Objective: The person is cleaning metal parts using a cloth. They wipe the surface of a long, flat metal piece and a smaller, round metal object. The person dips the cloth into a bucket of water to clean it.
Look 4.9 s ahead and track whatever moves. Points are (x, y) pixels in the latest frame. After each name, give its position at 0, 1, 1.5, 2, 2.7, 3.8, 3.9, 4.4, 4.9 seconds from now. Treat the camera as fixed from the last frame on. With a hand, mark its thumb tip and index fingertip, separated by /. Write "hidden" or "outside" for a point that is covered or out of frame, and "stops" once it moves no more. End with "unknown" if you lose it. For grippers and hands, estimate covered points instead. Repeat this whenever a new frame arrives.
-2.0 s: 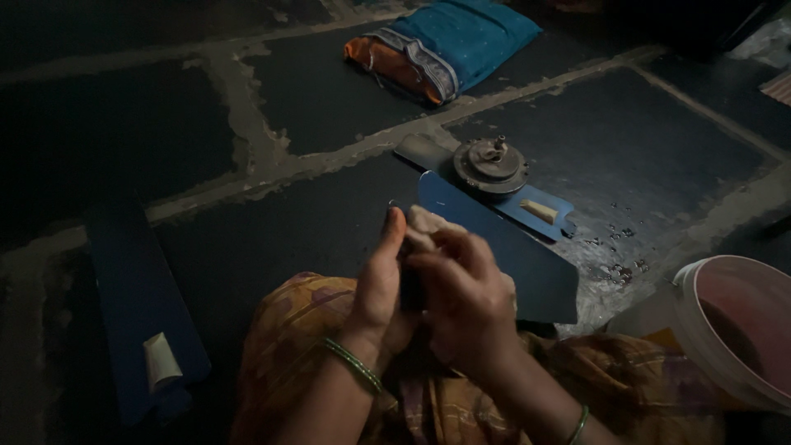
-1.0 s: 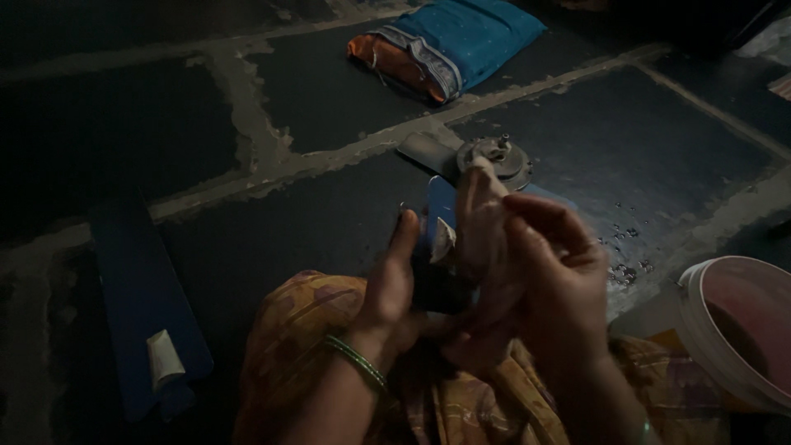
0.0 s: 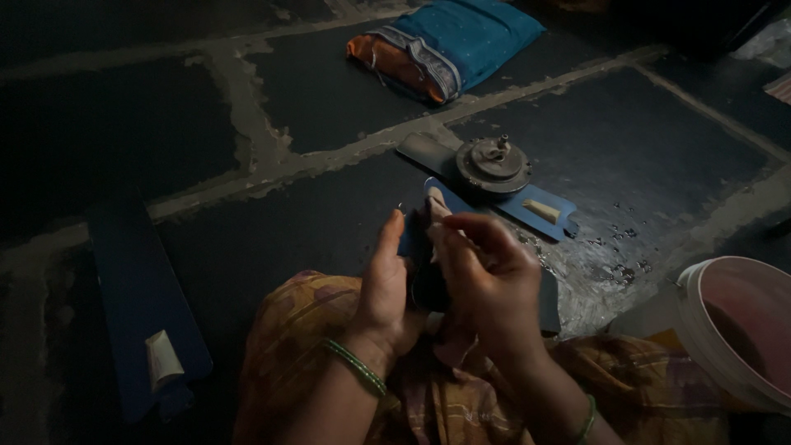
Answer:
blue metal fan blade: (451, 216) (506, 257) (505, 257) (504, 259) (507, 260) (502, 258) (509, 256) (485, 230) (492, 221)
beige cloth: (452, 278) (425, 215) (420, 214) (413, 218) (417, 213) (407, 252) (420, 256) (454, 296) (483, 269)
left hand: (390, 214)/(449, 225) (394, 216)/(449, 220) (388, 221)/(448, 224) (384, 220)/(445, 221) (388, 217)/(453, 223) (377, 220)/(441, 239) (382, 222)/(442, 240) (396, 216)/(439, 232) (346, 193)/(392, 188)
right hand: (453, 237)/(446, 225) (423, 255)/(416, 223) (420, 253)/(412, 219) (412, 256)/(399, 228) (419, 257)/(410, 219) (422, 281)/(398, 259) (430, 261)/(414, 245) (456, 263)/(441, 250) (384, 252)/(366, 225)

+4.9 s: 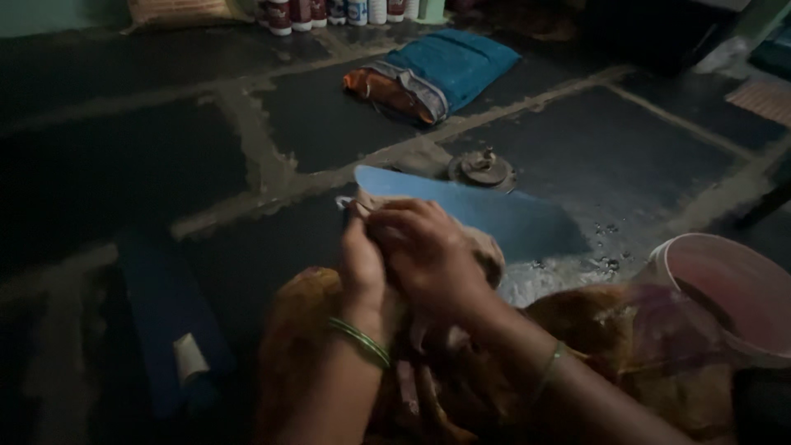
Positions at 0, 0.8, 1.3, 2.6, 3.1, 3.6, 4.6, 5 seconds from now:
blue metal fan blade: (482, 218) (450, 234) (436, 278) (432, 287) (431, 284) (433, 282) (425, 277) (437, 276)
beige cloth: (476, 253) (492, 291) (492, 308) (493, 287) (516, 295) (496, 288) (471, 277) (490, 272)
left hand: (352, 200)/(392, 194) (321, 212)/(353, 204) (328, 254)/(356, 250) (342, 279)/(348, 269) (341, 275)/(343, 265) (345, 275)/(348, 265) (350, 271)/(353, 259) (352, 271)/(355, 260)
right hand: (389, 244)/(371, 221) (491, 233)/(484, 225) (455, 302)/(443, 283) (448, 263)/(459, 246) (463, 274)/(496, 272) (464, 274)/(494, 271) (416, 286)/(428, 257) (444, 258)/(460, 239)

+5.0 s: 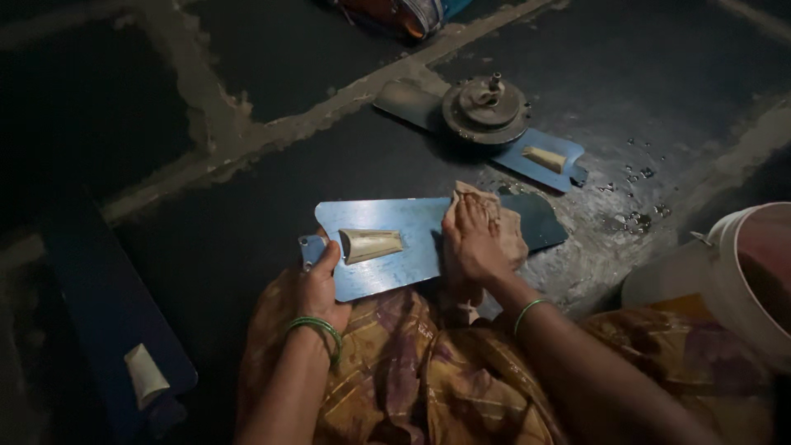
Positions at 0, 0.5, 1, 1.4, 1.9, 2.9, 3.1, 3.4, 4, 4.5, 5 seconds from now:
beige cloth: (494, 229) (487, 231) (467, 229) (467, 230) (446, 233) (483, 227) (499, 229) (469, 234) (474, 231) (482, 234) (497, 232)
right hand: (441, 215)/(459, 189) (436, 220)/(454, 190) (411, 230)/(424, 197) (414, 228)/(421, 199) (391, 250)/(390, 213) (434, 212)/(445, 185) (441, 213)/(462, 189) (412, 243)/(411, 211) (417, 242)/(419, 210) (418, 249)/(431, 214) (433, 235)/(453, 209)

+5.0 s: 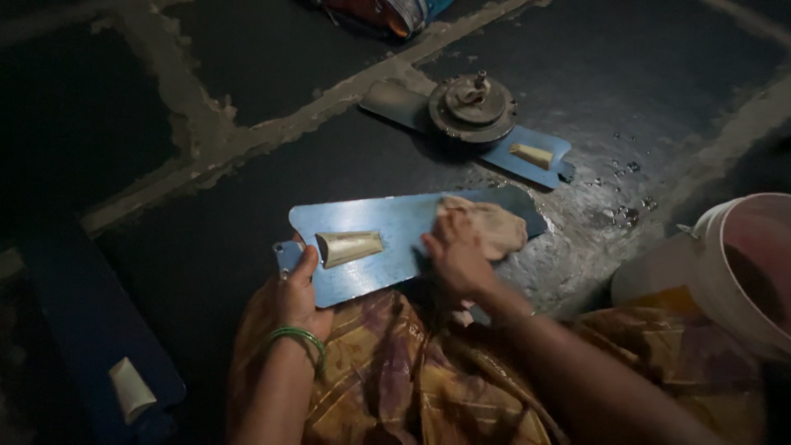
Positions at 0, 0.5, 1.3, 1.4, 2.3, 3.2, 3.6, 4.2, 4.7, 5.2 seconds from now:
beige cloth: (487, 230) (498, 226) (495, 238) (502, 229) (493, 241) (508, 236) (516, 234) (507, 232) (441, 229) (446, 222)
left hand: (311, 247)/(313, 228) (309, 248)/(311, 232) (310, 247)/(313, 234) (312, 247)/(315, 234) (308, 248)/(307, 233) (304, 252)/(303, 244) (304, 252)/(305, 237) (306, 250)/(304, 238) (309, 249)/(311, 238) (296, 244)/(299, 234)
right hand: (423, 235)/(443, 208) (446, 233)/(449, 221) (427, 234)/(458, 216) (450, 219)/(482, 210) (422, 242)/(454, 222) (457, 214)/(478, 197) (481, 203)/(502, 187) (440, 216)/(466, 192) (377, 246)/(378, 213) (382, 247)/(381, 205)

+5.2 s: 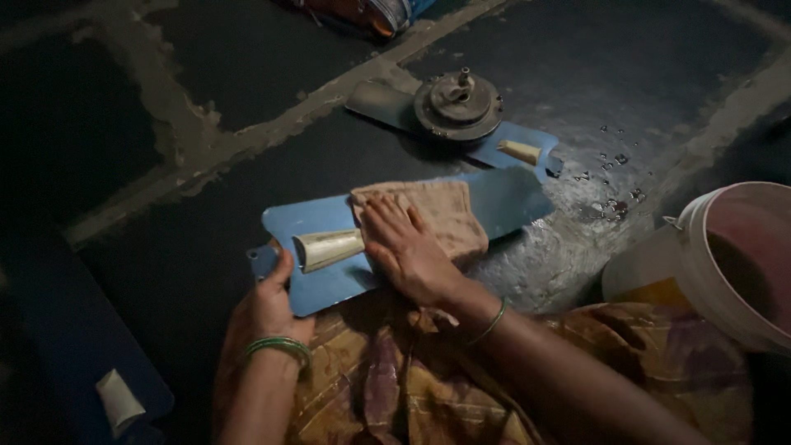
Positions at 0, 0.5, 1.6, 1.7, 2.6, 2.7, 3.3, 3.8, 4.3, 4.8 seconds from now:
blue metal fan blade: (402, 235) (388, 225) (442, 218) (441, 216) (413, 238) (413, 240) (441, 239) (450, 233) (436, 234) (439, 222)
beige cloth: (435, 221) (502, 188) (558, 162) (539, 158) (446, 229) (450, 227) (459, 253) (436, 251) (458, 248) (457, 234)
left hand: (285, 248)/(289, 238) (243, 250)/(253, 224) (351, 233)/(353, 210) (356, 231)/(357, 208) (339, 216)/(321, 186) (340, 211)/(334, 185) (340, 199)/(357, 181) (321, 211)/(345, 185) (328, 200)/(342, 179) (335, 172)/(344, 151)
right hand: (372, 248)/(370, 206) (471, 171)/(483, 143) (623, 116)/(616, 63) (603, 107)/(584, 57) (460, 198)/(439, 165) (465, 195)/(444, 158) (451, 192)/(454, 176) (376, 245)/(365, 203) (458, 199)/(463, 185) (465, 190)/(467, 176)

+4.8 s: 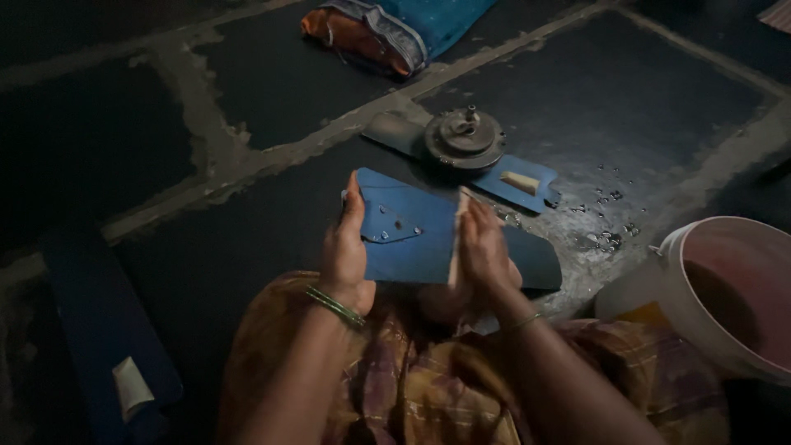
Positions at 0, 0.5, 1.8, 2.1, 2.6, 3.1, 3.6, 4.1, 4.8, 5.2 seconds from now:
blue metal fan blade: (441, 240) (409, 203) (292, 154) (259, 177) (265, 181) (309, 173) (288, 175) (310, 184) (239, 183) (152, 194)
beige cloth: (460, 257) (433, 186) (430, 280) (435, 290) (463, 270) (432, 279) (467, 268) (461, 296) (445, 281) (450, 285)
left hand: (349, 187)/(358, 171) (351, 111)/(361, 99) (229, 145)/(228, 136) (158, 173)/(180, 169) (166, 199)/(184, 199) (199, 199)/(222, 193) (193, 202)/(211, 196) (256, 197)/(266, 188) (169, 190)/(185, 184) (128, 232)/(142, 235)
right hand: (468, 215)/(471, 204) (428, 195)/(424, 162) (461, 215)/(464, 211) (463, 212)/(460, 221) (541, 210)/(528, 217) (447, 220)/(453, 216) (524, 189)/(523, 188) (408, 231)/(412, 233) (478, 215)/(477, 222) (467, 221)/(460, 230)

